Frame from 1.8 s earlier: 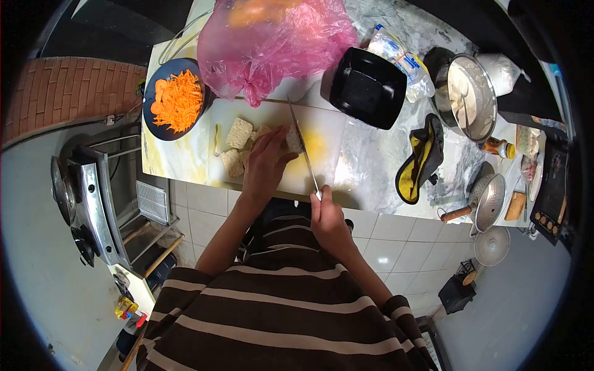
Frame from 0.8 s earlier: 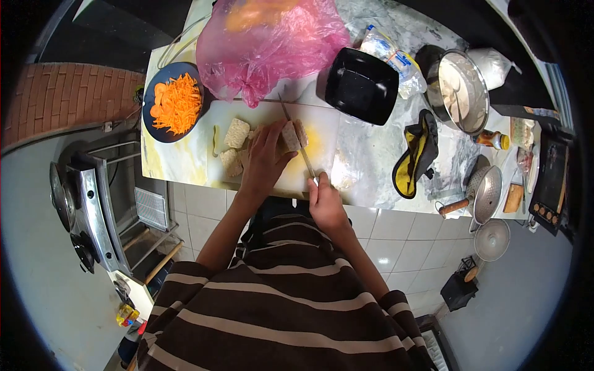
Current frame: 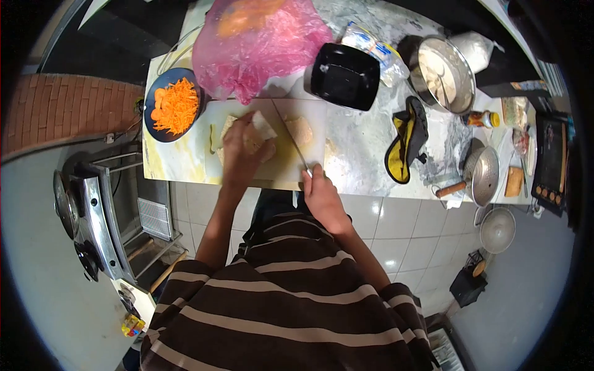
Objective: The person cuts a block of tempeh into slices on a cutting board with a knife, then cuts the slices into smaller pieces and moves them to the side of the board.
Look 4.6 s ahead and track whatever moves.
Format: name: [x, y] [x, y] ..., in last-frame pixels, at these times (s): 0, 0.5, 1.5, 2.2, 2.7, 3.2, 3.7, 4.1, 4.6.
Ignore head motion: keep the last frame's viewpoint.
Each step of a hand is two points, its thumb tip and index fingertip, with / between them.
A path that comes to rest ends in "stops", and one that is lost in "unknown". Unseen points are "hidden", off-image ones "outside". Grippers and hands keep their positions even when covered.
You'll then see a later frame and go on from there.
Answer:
kitchen knife: [293, 141] [308, 146] [305, 153] [318, 155] [304, 156] [289, 145] [312, 170] [285, 139] [330, 162]
tempeh block: [263, 126] [233, 133] [215, 146] [204, 167] [202, 154] [230, 156] [237, 159] [246, 163] [299, 152]
tempeh slice: [300, 131] [300, 131] [300, 131] [300, 131] [300, 131] [300, 131] [300, 131] [275, 122] [274, 123]
left hand: [268, 143]/[254, 113] [244, 145]/[221, 120] [231, 157]/[201, 135] [204, 171]/[200, 159] [199, 157]/[200, 145] [236, 166]/[221, 141] [245, 175]/[230, 145] [254, 178]/[239, 147] [298, 165]/[298, 139]
right hand: [304, 173]/[313, 171] [321, 184]/[327, 179] [321, 178]/[326, 172] [331, 186]/[334, 187] [317, 193]/[325, 194] [298, 180]/[308, 180] [318, 207]/[317, 213] [299, 173]/[309, 175] [333, 205]/[337, 210]

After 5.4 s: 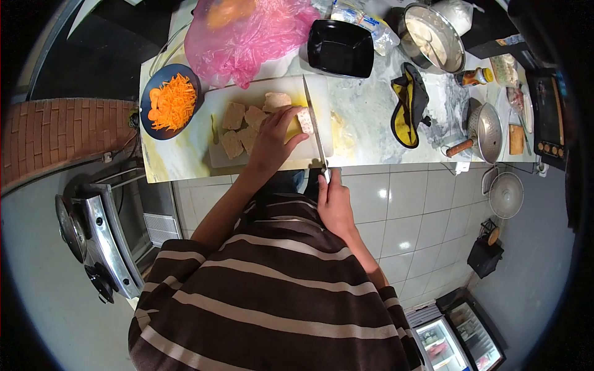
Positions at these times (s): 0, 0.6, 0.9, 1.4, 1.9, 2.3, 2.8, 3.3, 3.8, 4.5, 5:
kitchen knife: [316, 132] [314, 133] [314, 131] [312, 133] [312, 129] [310, 129] [309, 128] [308, 127] [307, 128] [312, 138] [334, 128]
tempeh block: [304, 122] [304, 121] [306, 119] [307, 120] [306, 118] [304, 117] [303, 117] [304, 116] [303, 116] [301, 118] [271, 117]
left hand: [305, 136]/[301, 109] [305, 136]/[301, 110] [305, 135]/[301, 107] [305, 135]/[301, 109] [304, 135]/[300, 108] [303, 136]/[299, 108] [303, 135]/[298, 108] [302, 135]/[300, 107] [303, 135]/[298, 108] [301, 135]/[296, 107] [279, 136]/[265, 105]
right hand: [320, 178]/[327, 180] [318, 181]/[326, 185] [320, 180]/[327, 183] [319, 180]/[327, 182] [318, 176]/[326, 176] [316, 174]/[324, 173] [315, 172]/[324, 169] [314, 169]/[323, 165] [313, 166]/[323, 163] [321, 174]/[328, 168] [339, 170]/[346, 167]

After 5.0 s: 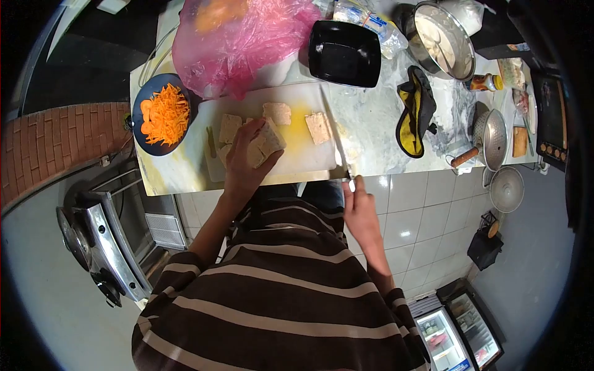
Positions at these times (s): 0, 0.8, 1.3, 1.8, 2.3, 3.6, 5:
kitchen knife: [337, 141] [342, 147] [328, 144] [325, 142] [323, 141] [317, 137] [316, 133]
tempeh block: [271, 138] [296, 145] stops
thick tempeh slice: [317, 128] [311, 126] [316, 125] [313, 122] [312, 123] stops
left hand: [280, 153]/[263, 122] [314, 143]/[305, 111] [317, 139]/[313, 109] [313, 138]/[307, 108] [315, 137]/[307, 109] [310, 135]/[305, 112] [311, 134]/[305, 111]
right hand: [342, 186]/[349, 182] [342, 193]/[346, 191] [337, 190]/[340, 186] [333, 194]/[338, 191] [330, 193]/[336, 191] [324, 188]/[331, 186] [322, 179]/[331, 177]

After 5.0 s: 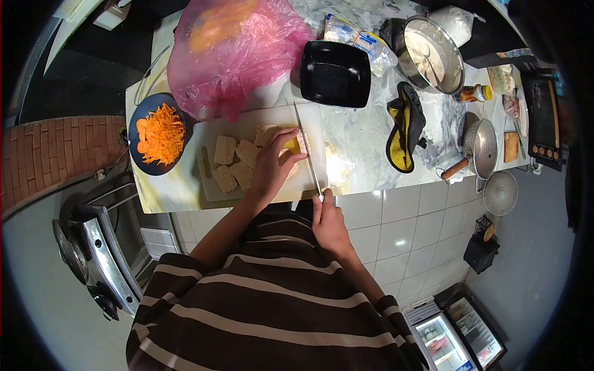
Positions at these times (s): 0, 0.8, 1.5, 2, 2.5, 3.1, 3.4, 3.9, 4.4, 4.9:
kitchen knife: [308, 153] [307, 151] [305, 149] [310, 162] [332, 162] [334, 171] [334, 169] [324, 171] [326, 162] [319, 162]
thick tempeh slice: [302, 142] [301, 142] [303, 142] [295, 137] [272, 138] [275, 140] [283, 141] [285, 141] [301, 138] [290, 138]
thin tempeh slice: hidden hidden [314, 140] [314, 140] [314, 140] [314, 140] [314, 140] [303, 158] [319, 177] [319, 177]
left hand: [303, 155]/[297, 133] [304, 155]/[297, 132] [307, 156]/[297, 130] [298, 149]/[290, 126] [279, 151]/[264, 125] [260, 137]/[267, 124] [272, 142]/[275, 124] [290, 157]/[281, 129] [308, 153]/[297, 122] [271, 129]/[285, 128]
right hand: [314, 198]/[323, 195] [315, 196]/[323, 192] [314, 190]/[321, 188] [320, 203]/[328, 197] [338, 203]/[344, 202] [340, 209]/[345, 209] [340, 210]/[346, 207] [336, 211]/[343, 208] [335, 204]/[338, 199] [330, 202]/[333, 198]

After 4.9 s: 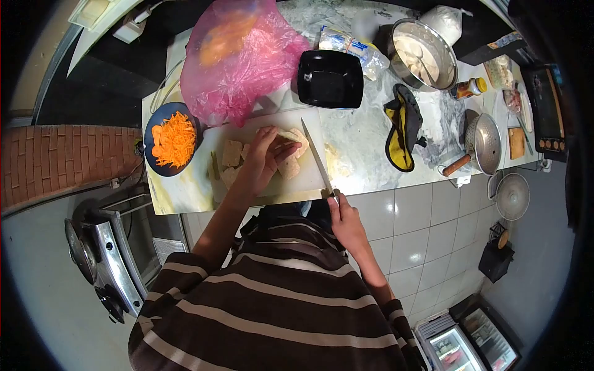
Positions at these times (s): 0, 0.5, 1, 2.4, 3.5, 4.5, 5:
kitchen knife: [319, 162] [330, 164] [328, 171] [321, 155] [323, 175] stops
thick tempeh slice: [289, 137] [284, 139] [302, 146] [314, 153] stops
left hand: [272, 130]/[284, 129] [264, 131]/[289, 132] [297, 151]/[303, 138] [319, 167]/[309, 137] [314, 167]/[310, 140] stops
right hand: [331, 200]/[335, 197] [343, 202]/[346, 203] [338, 209]/[341, 211] [331, 195]/[333, 193] [330, 219]/[334, 214] [329, 218]/[333, 213] [327, 214]/[332, 209]

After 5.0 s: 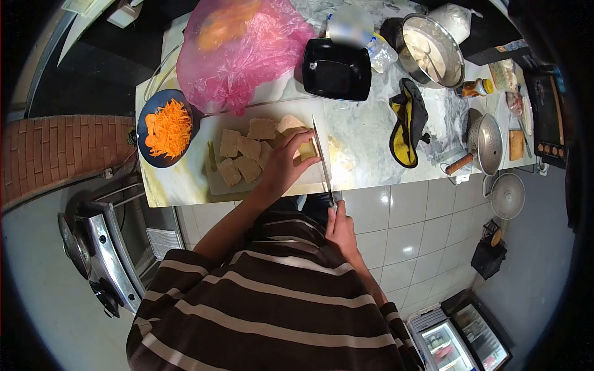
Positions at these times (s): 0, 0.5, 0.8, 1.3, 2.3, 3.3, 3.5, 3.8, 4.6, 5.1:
kitchen knife: [324, 164] [322, 162] [324, 162] [324, 159] [323, 158] [321, 151] [320, 148] [323, 153] [319, 143] [317, 145]
right hand: [329, 209]/[334, 204] [327, 208]/[332, 203] [327, 209]/[333, 206] [327, 206]/[334, 203] [326, 207]/[333, 207] [330, 197]/[337, 201] [330, 195]/[338, 196] [331, 201]/[339, 200] [330, 188]/[336, 190] [327, 189]/[333, 191]

